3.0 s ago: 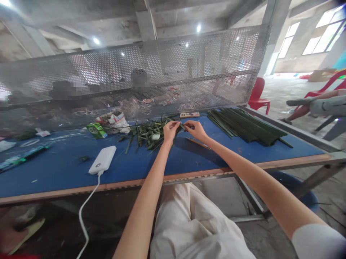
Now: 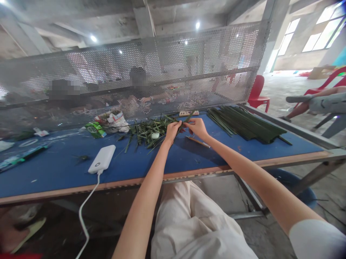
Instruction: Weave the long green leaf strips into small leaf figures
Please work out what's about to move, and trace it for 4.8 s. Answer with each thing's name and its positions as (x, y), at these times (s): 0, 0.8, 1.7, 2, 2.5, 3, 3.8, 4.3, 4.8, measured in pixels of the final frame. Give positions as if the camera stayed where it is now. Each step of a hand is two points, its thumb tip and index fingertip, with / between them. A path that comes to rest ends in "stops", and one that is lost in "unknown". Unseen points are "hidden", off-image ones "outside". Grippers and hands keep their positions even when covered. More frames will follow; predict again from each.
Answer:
left hand: (184, 119)/(186, 126) (185, 120)/(187, 123) (183, 126)/(184, 125) (189, 128)/(189, 121) (187, 125)/(188, 127) (185, 125)/(186, 127) (183, 123)/(185, 125) (184, 123)/(185, 126) (188, 124)/(189, 127)
right hand: (183, 122)/(184, 126) (185, 121)/(186, 124) (184, 120)/(189, 127) (187, 120)/(194, 125) (184, 122)/(194, 128) (192, 111)/(191, 116) (189, 121)/(188, 124) (188, 121)/(188, 122) (185, 121)/(188, 124)

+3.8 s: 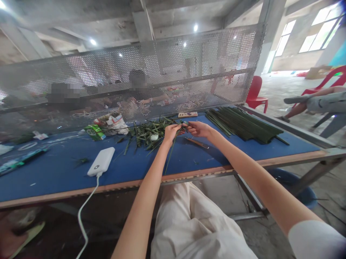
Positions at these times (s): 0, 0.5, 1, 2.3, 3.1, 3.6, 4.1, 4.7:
left hand: (182, 125)/(184, 127) (182, 124)/(183, 128) (186, 125)/(188, 129) (183, 125)/(185, 129) (181, 122)/(181, 126) stops
right hand: (188, 122)/(186, 125) (186, 122)/(187, 124) (183, 123)/(186, 126) (183, 123)/(183, 127) (184, 126)/(183, 128) (184, 126)/(182, 127) (184, 128)/(182, 130) (182, 128)/(182, 130)

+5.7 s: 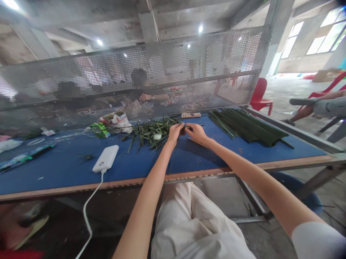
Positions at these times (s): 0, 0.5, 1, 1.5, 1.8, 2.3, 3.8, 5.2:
small woven green leaf figure with long stem: (183, 128) (183, 128) (184, 124) (183, 132) (182, 135) (179, 138) (182, 139) (184, 140)
slim yellow craft knife: (199, 143) (199, 143) (199, 143) (199, 143) (199, 143) (199, 143) (206, 133) (207, 145)
left hand: (185, 122)/(184, 128) (185, 121)/(184, 126) (185, 119)/(185, 121) (183, 128)/(183, 129) (182, 131)/(182, 132) (181, 134)/(180, 135) (183, 135)/(184, 137) (185, 135)/(185, 138)
right hand: (185, 129)/(186, 132) (185, 128)/(186, 132) (187, 127)/(190, 133) (187, 133)/(192, 139) (186, 136)/(189, 143) (192, 133)/(195, 138) (192, 133)/(192, 134) (190, 137)/(194, 143)

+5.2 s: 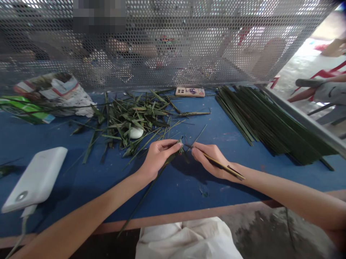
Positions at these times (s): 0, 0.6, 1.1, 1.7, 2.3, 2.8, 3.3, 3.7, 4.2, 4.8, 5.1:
slim yellow craft knife: (217, 163) (216, 167) (212, 172) (212, 171) (213, 172) (215, 171) (216, 170) (218, 166) (226, 167) (228, 172) (229, 172)
left hand: (184, 144)/(183, 143) (184, 143)/(182, 142) (184, 145)/(182, 142) (185, 146)/(183, 142) (185, 146)/(183, 142) (185, 146)/(183, 143) (184, 144)/(181, 141) (181, 141)/(180, 140) (184, 145)/(186, 147) (185, 149)/(187, 152) (185, 149)/(186, 153)
right hand: (193, 150)/(198, 160) (190, 156)/(192, 164) (190, 156)/(193, 163) (190, 157)/(194, 164) (190, 156)/(196, 164) (191, 158)/(198, 164) (190, 159)/(197, 166) (191, 162)/(200, 170) (197, 149)/(200, 165) (197, 155)/(196, 171) (197, 155)/(195, 171)

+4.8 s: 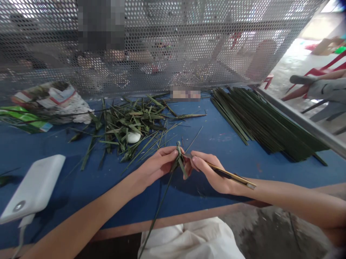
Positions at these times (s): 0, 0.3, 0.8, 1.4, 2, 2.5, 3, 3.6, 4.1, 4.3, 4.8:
slim yellow craft knife: (223, 172) (223, 172) (223, 173) (223, 170) (224, 167) (223, 163) (222, 168) (201, 148) (192, 151) stops
left hand: (181, 152)/(183, 155) (181, 152)/(183, 155) (181, 152)/(183, 154) (181, 153)/(184, 155) (182, 154)/(185, 156) (182, 153)/(185, 156) (179, 146)/(182, 149) (180, 147)/(180, 150) (181, 149)/(181, 149) (181, 149)/(181, 148) (189, 159)/(186, 154)
right hand: (193, 157)/(193, 173) (193, 157)/(192, 173) (191, 158)/(189, 173) (191, 157)/(185, 174) (193, 157)/(193, 175) (194, 156)/(203, 169) (194, 171)/(209, 188) (192, 151)/(203, 153) (185, 164)/(190, 168) (187, 157)/(191, 163) (187, 152)/(189, 158)

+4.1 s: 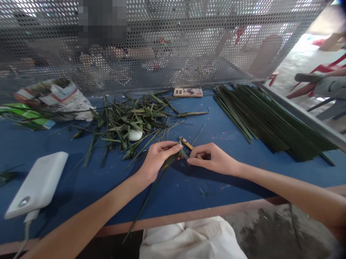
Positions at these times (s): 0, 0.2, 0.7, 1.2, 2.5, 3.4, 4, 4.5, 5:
small woven green leaf figure with long stem: (181, 151) (181, 152) (187, 154) (186, 151) (187, 151) (187, 153) (188, 153) (188, 153) (188, 156)
left hand: (183, 147)/(183, 147) (184, 147)/(183, 146) (191, 157)/(188, 152) (189, 152)/(186, 147) (190, 153)/(187, 149) (192, 156)/(191, 155) (194, 157)/(191, 155) (191, 155)/(191, 152) (191, 154)/(192, 156)
right hand: (188, 162)/(192, 167) (189, 156)/(193, 161) (190, 150)/(192, 156) (190, 149)/(191, 153) (192, 149)/(192, 147) (192, 152)/(186, 145) (191, 152)/(188, 152) (192, 151)/(188, 151) (193, 150)/(192, 152)

